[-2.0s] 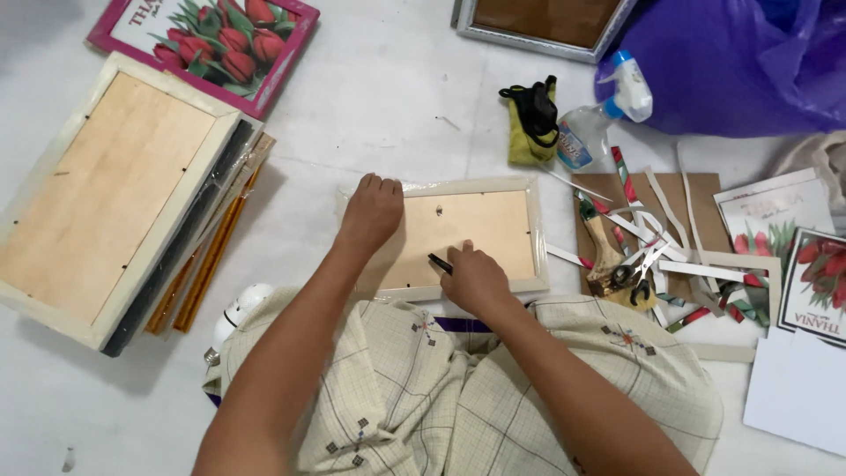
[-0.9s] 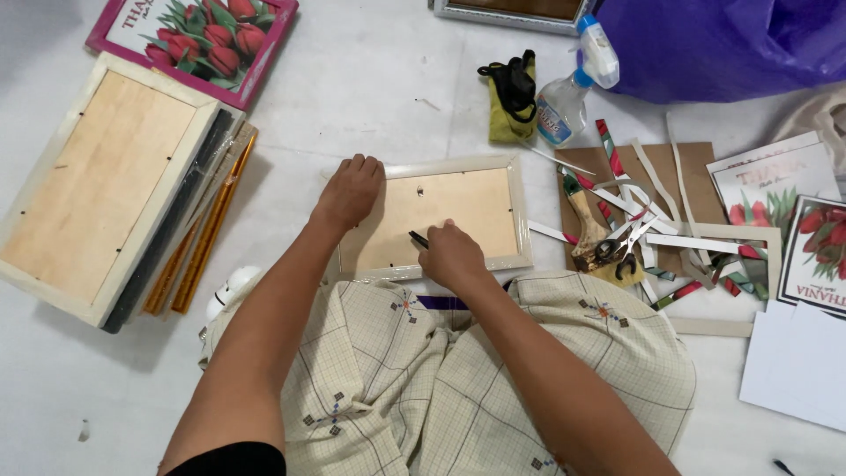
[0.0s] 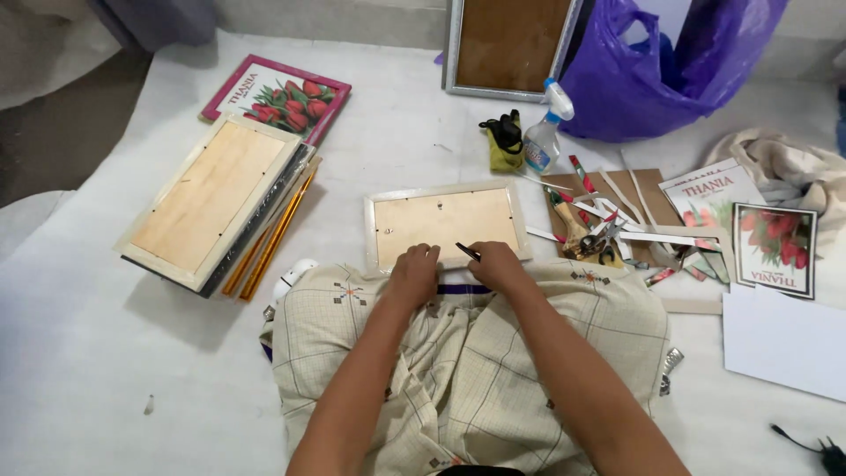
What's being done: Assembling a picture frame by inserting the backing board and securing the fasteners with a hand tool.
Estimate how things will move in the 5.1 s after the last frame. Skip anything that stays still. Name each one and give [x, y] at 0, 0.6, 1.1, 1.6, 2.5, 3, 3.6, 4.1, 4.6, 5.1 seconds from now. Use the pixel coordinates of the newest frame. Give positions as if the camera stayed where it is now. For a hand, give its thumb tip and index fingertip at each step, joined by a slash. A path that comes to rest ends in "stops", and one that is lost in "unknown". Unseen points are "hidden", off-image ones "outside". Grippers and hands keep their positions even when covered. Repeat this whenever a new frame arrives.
cream picture frame with wooden backing: [444, 226] [434, 260] [434, 260] [434, 260] [412, 205] [403, 203] stops
black and yellow utility knife: [471, 253] [502, 272] [458, 248] [407, 196] [422, 215] [383, 218] [379, 219] [383, 218] [378, 209] [402, 216]
left hand: [435, 272]/[438, 249] [475, 322]/[472, 324] [490, 350]/[481, 343] [482, 309]/[476, 315] [363, 236]/[352, 230] [362, 233]/[358, 231] [361, 233]/[361, 227] [364, 230]/[364, 225] stops
right hand: [475, 262]/[471, 250] [500, 288]/[502, 273] [472, 264]/[467, 253] [429, 196]/[420, 192] [424, 218]/[421, 212] [391, 217]/[385, 215] [388, 218]/[382, 217] [383, 220]/[388, 216] [373, 221]/[385, 215] [372, 218]/[380, 211]

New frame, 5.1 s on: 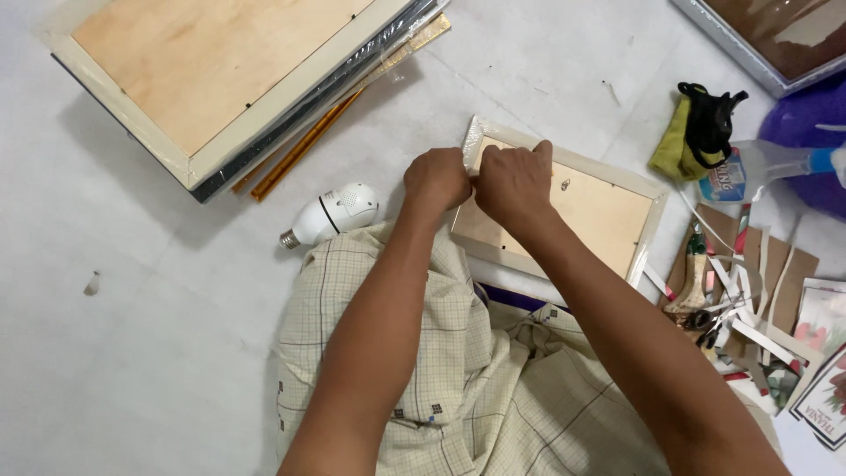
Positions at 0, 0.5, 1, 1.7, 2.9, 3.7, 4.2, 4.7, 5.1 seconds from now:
cream picture frame with wooden backing: [559, 209] [563, 209] [585, 220] [569, 214] [567, 214] [564, 215] [569, 215] [581, 218] [573, 215]
black and yellow utility knife: [533, 215] [579, 269] [581, 247] [493, 185] [487, 185] [482, 181] [515, 174] [681, 251] [641, 235]
right hand: [480, 177]/[495, 172] [573, 274]/[576, 257] [578, 251]/[576, 237] [500, 191]/[495, 182] [494, 189]/[492, 182] [495, 184]/[491, 186] [522, 187]/[518, 173] [669, 255]/[669, 249] [636, 251]/[634, 248]

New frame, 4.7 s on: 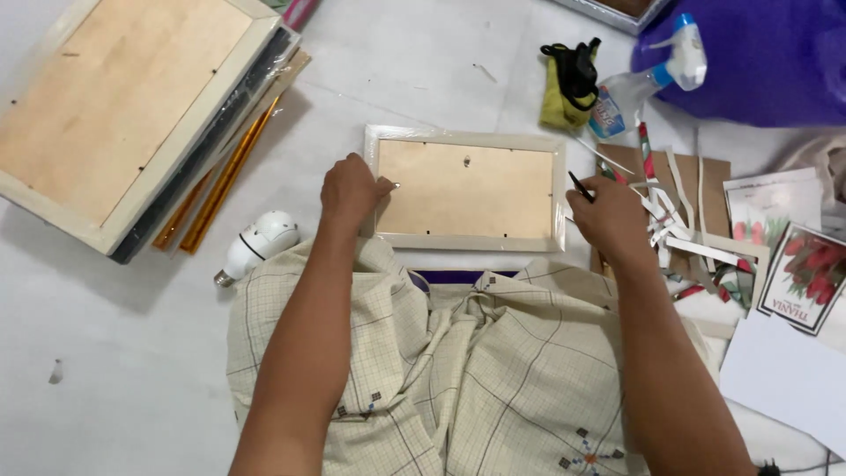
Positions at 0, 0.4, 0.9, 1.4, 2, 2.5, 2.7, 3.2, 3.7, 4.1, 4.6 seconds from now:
cream picture frame with wooden backing: [465, 189] [460, 189] [464, 185] [460, 183] [466, 184] [471, 186] [471, 186] [469, 186] [460, 185] [456, 178] [444, 173]
black and yellow utility knife: [583, 190] [556, 189] [557, 185] [456, 214] [438, 208] [437, 212] [437, 206] [449, 209] [547, 201] [548, 196] [537, 205]
left hand: [381, 185]/[360, 177] [373, 181]/[358, 178] [371, 170]/[354, 172] [386, 190]/[367, 159] [411, 219]/[415, 211] [418, 241]/[417, 211] [422, 241]/[419, 215] [419, 238]/[419, 216] [420, 239]/[413, 223] [413, 231]/[410, 214] [469, 243]/[470, 211]
right hand: [572, 198]/[575, 192] [556, 205]/[557, 203] [554, 193]/[561, 190] [465, 214]/[458, 207] [438, 210]/[441, 206] [438, 213]/[440, 208] [437, 215]/[438, 207] [436, 208]/[447, 211] [549, 193]/[564, 212] [554, 196]/[558, 215] [537, 208]/[535, 203]

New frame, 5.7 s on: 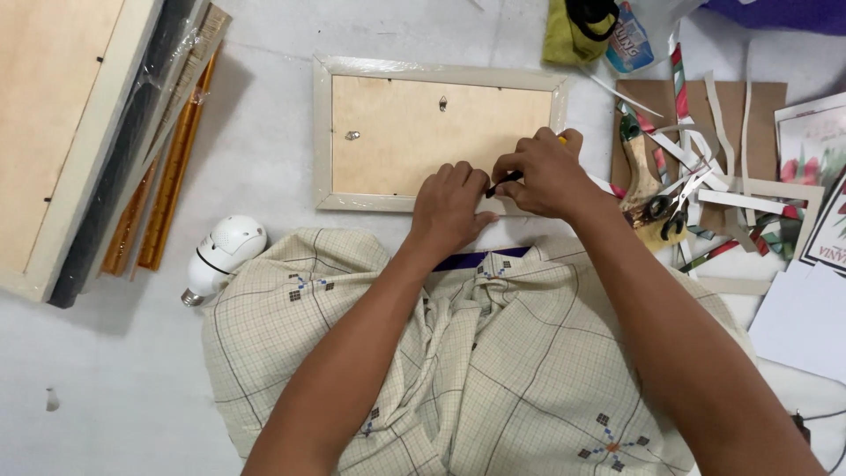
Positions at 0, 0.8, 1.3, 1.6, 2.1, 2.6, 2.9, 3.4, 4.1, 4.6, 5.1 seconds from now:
cream picture frame with wooden backing: [439, 136] [440, 137] [440, 139] [438, 142] [441, 142] [449, 146] [448, 153] [443, 154] stops
black and yellow utility knife: [510, 178] [566, 157] [580, 130] [578, 126] [570, 142] [582, 134] [580, 130] [573, 108] [546, 159] [585, 130] [538, 149]
left hand: [492, 218]/[482, 188] [492, 218]/[484, 195] [490, 218]/[482, 196] [491, 223]/[480, 193] [313, 134]/[290, 119] [335, 141]/[314, 141] [332, 154]/[315, 160] [343, 149]/[309, 123] [384, 99]/[381, 84] [468, 169]/[436, 107] [475, 181]/[453, 121]
right hand: [502, 190]/[504, 184] [549, 164]/[559, 155] [567, 129]/[574, 134] [566, 124]/[571, 132] [566, 153]/[571, 152] [574, 144]/[573, 151] [570, 144]/[569, 154] [577, 111]/[569, 128] [542, 138]/[538, 149] [582, 110]/[577, 118] [562, 134]/[549, 133]

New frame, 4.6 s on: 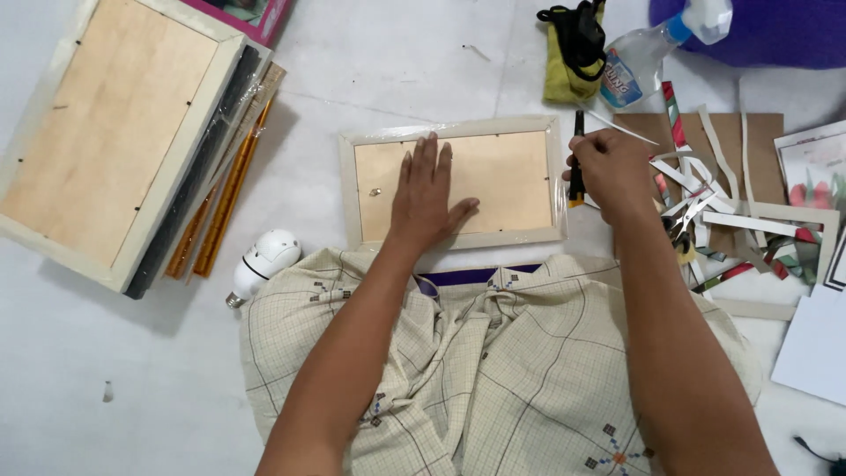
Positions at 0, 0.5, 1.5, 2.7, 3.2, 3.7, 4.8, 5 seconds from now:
black and yellow utility knife: [578, 159] [536, 176] [505, 190] [503, 179] [522, 186] [592, 158] [544, 158] [542, 157]
left hand: [475, 197]/[445, 145] [481, 207]/[461, 156] [479, 205]/[462, 153] [487, 201]/[467, 152] [489, 200]/[466, 151] stops
right hand: [571, 141]/[571, 149] [556, 163]/[545, 163] [525, 181]/[515, 187] [527, 176]/[524, 173] [538, 178]/[531, 173] [572, 169]/[588, 184] [541, 165]/[559, 176] [543, 165]/[558, 176]

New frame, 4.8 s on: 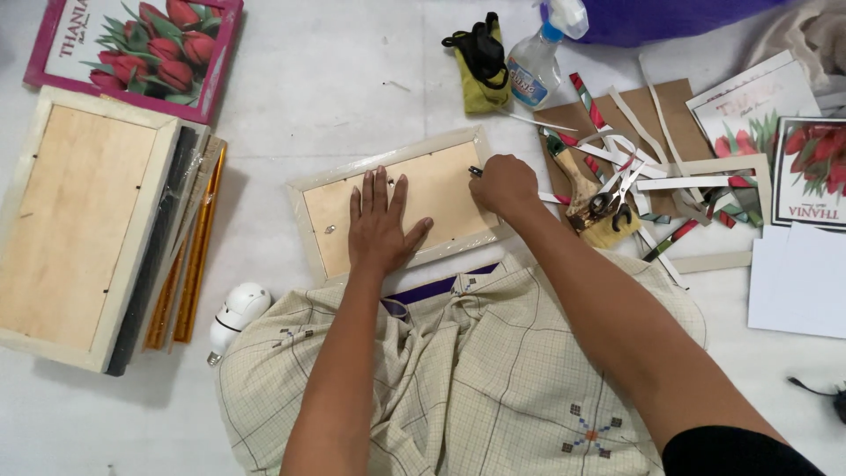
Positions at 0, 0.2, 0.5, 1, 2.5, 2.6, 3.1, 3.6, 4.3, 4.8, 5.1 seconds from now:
black and yellow utility knife: [477, 173] [475, 172] [474, 170] [512, 135] [486, 161] [486, 161] [510, 159] [507, 196] [514, 211] stops
left hand: [432, 221]/[404, 179] [434, 220]/[405, 179] [433, 219]/[404, 179] [347, 205]/[317, 179] [319, 233]/[320, 240] [320, 233]/[322, 240] [314, 227]/[316, 233] [302, 223]/[305, 230] [325, 225]/[322, 231] stops
right hand: [475, 180]/[496, 186] [476, 179]/[495, 187] [477, 179]/[494, 185] [514, 146]/[514, 140] [491, 171]/[493, 165] [489, 171]/[491, 166] [512, 167]/[519, 164] [508, 171]/[517, 157] [496, 186]/[507, 181] [493, 185]/[507, 189] [489, 186]/[510, 183]

